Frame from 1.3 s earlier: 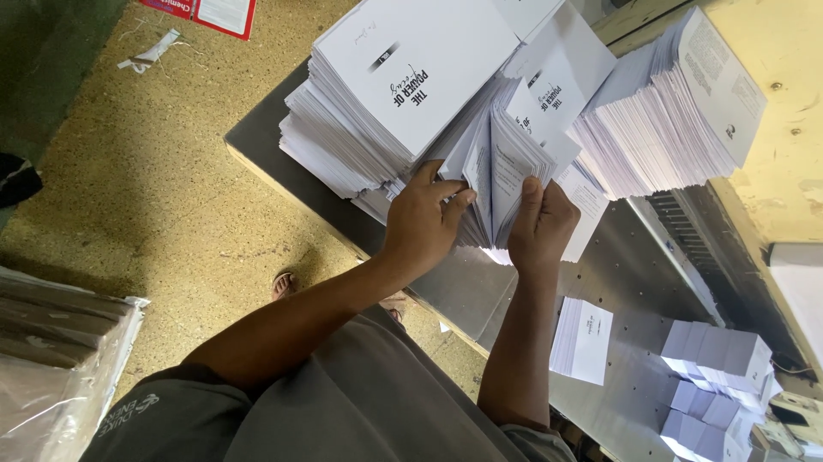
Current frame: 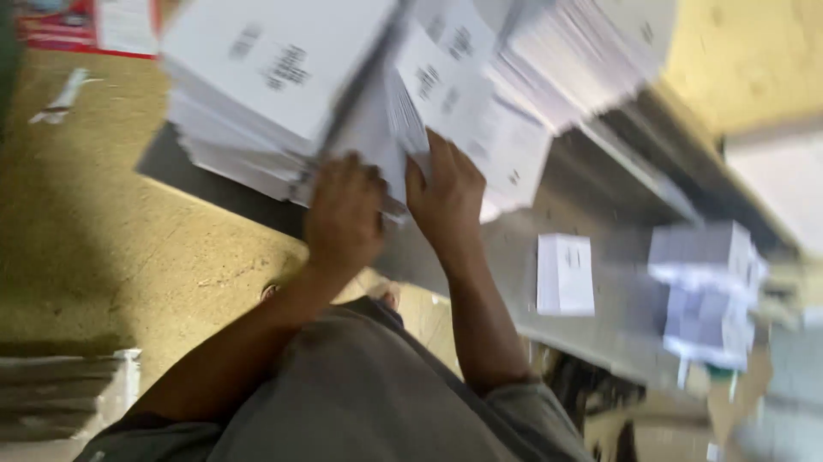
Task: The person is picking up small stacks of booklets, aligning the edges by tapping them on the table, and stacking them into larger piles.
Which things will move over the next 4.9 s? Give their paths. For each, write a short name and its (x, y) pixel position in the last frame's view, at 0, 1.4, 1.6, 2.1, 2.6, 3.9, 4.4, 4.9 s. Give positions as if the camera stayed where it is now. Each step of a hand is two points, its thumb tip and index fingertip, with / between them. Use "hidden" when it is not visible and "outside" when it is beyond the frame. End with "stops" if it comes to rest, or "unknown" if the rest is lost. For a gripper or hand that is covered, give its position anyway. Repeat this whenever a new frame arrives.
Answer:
stack of white title-page booklets: (431, 96) (602, 314) (610, 281) (573, 300) (596, 315) (656, 317) (644, 277) (618, 288)
left hand: (385, 199)/(385, 180) (597, 321)/(577, 294) (609, 301)/(584, 269) (554, 306)/(545, 284) (593, 335)/(565, 316) (641, 327)/(650, 285) (628, 294)/(616, 258) (611, 303)/(603, 264)
right hand: (419, 156)/(428, 142) (621, 342)/(619, 323) (618, 305)/(619, 291) (572, 325)/(576, 332) (598, 330)/(594, 332) (653, 330)/(674, 293) (649, 294)/(650, 278) (624, 298)/(623, 283)

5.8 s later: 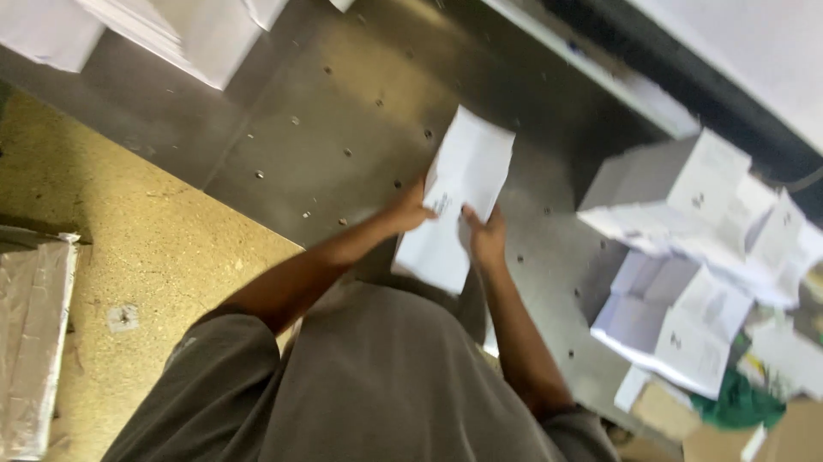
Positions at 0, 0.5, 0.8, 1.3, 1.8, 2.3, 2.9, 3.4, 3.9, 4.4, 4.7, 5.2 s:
stack of white title-page booklets: (455, 199) (453, 250) (454, 247) (480, 194) (449, 210) (460, 251) (486, 211) (459, 250) (450, 250) (432, 247) (434, 225) (413, 219)
left hand: (438, 219)/(427, 169) (422, 281)/(415, 199) (427, 269)/(417, 188) (440, 243)/(424, 168) (436, 219)/(430, 174) (427, 268)/(431, 194) (443, 240)/(438, 167) (418, 262)/(430, 186) (402, 253)/(436, 211) (396, 253)/(389, 224) (387, 230)/(382, 214) (364, 218)/(368, 199)
right hand: (465, 209)/(484, 197) (457, 285)/(511, 221) (457, 285)/(495, 225) (472, 251)/(516, 212) (456, 211)/(481, 197) (457, 270)/(511, 224) (470, 249)/(518, 219) (451, 266)/(486, 240) (439, 264)/(472, 240) (414, 264)/(406, 233) (423, 239)/(408, 215) (392, 223)/(387, 198)

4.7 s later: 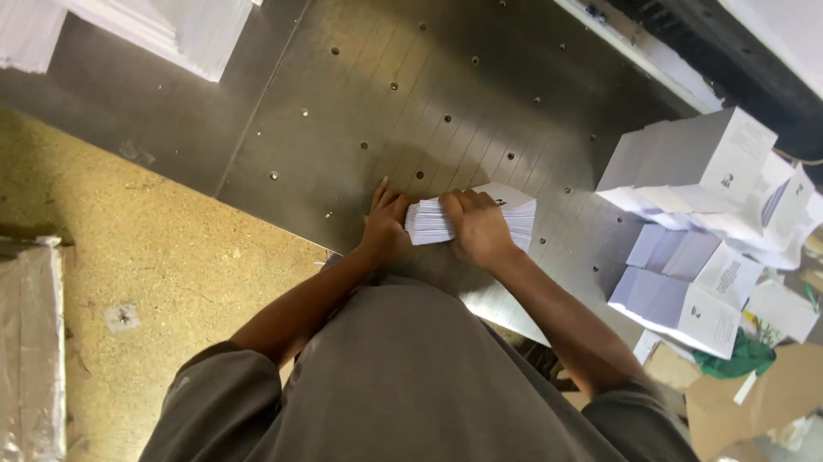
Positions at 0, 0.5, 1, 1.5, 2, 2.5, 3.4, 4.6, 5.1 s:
stack of white title-page booklets: (469, 218) (450, 213) (438, 208) (433, 189) (441, 175) (460, 151) (429, 191) (429, 207) (427, 207)
left hand: (419, 223)/(415, 209) (393, 211)/(398, 193) (393, 200)/(389, 172) (402, 193)/(414, 130) (410, 191)/(411, 111) (415, 180)/(416, 97) (396, 201)/(407, 126) (393, 199)/(386, 173) (384, 195)/(381, 172)
right hand: (459, 232)/(444, 209) (429, 218)/(424, 194) (420, 211)/(420, 180) (423, 205)/(461, 185) (426, 191)/(476, 152) (429, 192)/(473, 159) (417, 211)/(460, 189) (413, 208)/(405, 182) (406, 201)/(401, 176)

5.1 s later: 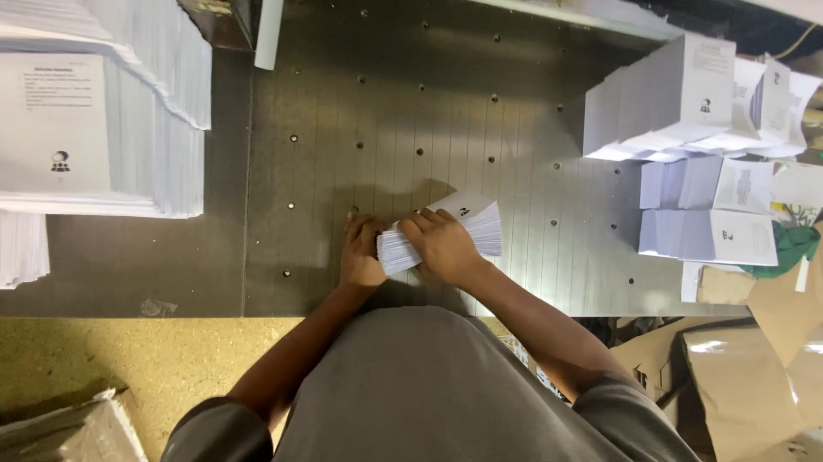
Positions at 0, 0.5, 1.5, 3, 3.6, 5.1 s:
stack of white title-page booklets: (440, 236) (430, 225) (426, 219) (435, 213) (442, 119) (446, 4)
left hand: (395, 239)/(384, 222) (402, 238)/(397, 181) (402, 242)/(400, 182) (411, 240)/(394, 216) (415, 132)/(392, 134) outside/(409, 25)
right hand: (419, 240)/(406, 221) (422, 241)/(448, 210) (447, 239)/(450, 207) (462, 229)/(471, 218) (470, 140)/(479, 137) (487, 6)/(491, 15)

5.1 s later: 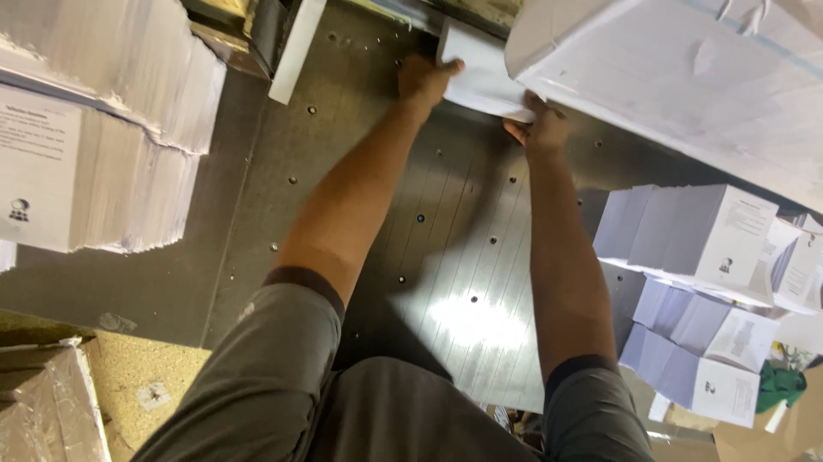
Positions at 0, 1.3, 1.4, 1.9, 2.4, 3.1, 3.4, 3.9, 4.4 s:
stack of white title-page booklets: (486, 74) (513, 91) (505, 86) (494, 96) (497, 96) (453, 289) (431, 324) (442, 350) (461, 299)
left hand: (464, 60)/(442, 85) (495, 93)/(478, 110) (489, 85)/(469, 105) (477, 78)/(456, 95) (482, 95)/(456, 94) (398, 289)/(403, 291) (416, 319)/(403, 273) (401, 354)/(418, 296) (421, 316)/(429, 255)
right hand: (528, 89)/(532, 95) (496, 127)/(485, 125) (485, 119)/(470, 120) (470, 114)/(455, 115) (476, 119)/(470, 128) (467, 293)/(471, 289) (427, 340)/(456, 310) (431, 360)/(495, 311) (450, 317)/(486, 282)

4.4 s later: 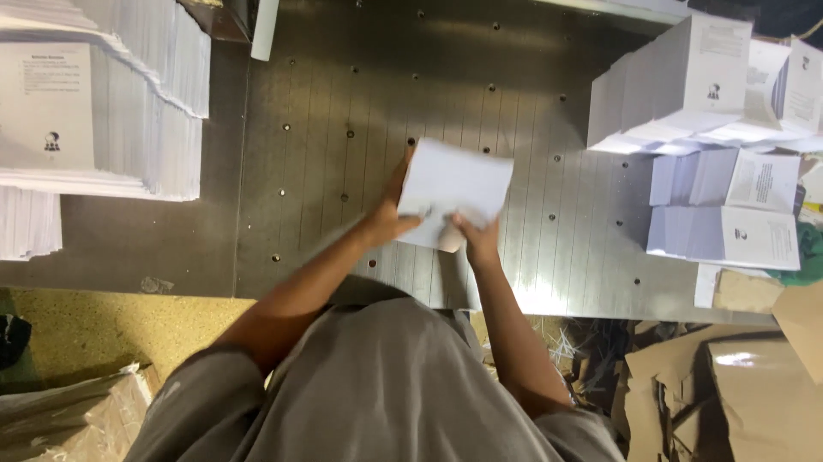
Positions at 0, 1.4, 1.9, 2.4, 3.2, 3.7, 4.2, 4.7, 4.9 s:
stack of white title-page booklets: (454, 191) (449, 234) (442, 233) (444, 242) (427, 235) (427, 227) (416, 228) (418, 232) (429, 205)
left hand: (421, 217)/(414, 152) (406, 253)/(408, 184) (399, 248)/(398, 185) (402, 250)/(391, 220) (386, 244)/(377, 213) (398, 241)/(394, 205) (405, 238)/(396, 189) (404, 241)/(392, 199) (386, 230)/(336, 170)
right hand: (447, 206)/(476, 175) (440, 248)/(479, 222) (434, 252)/(467, 224) (427, 257)/(417, 232) (419, 244)/(425, 218) (433, 246)/(450, 206) (419, 237)/(410, 211) (425, 244)/(421, 218) (436, 217)/(469, 192)

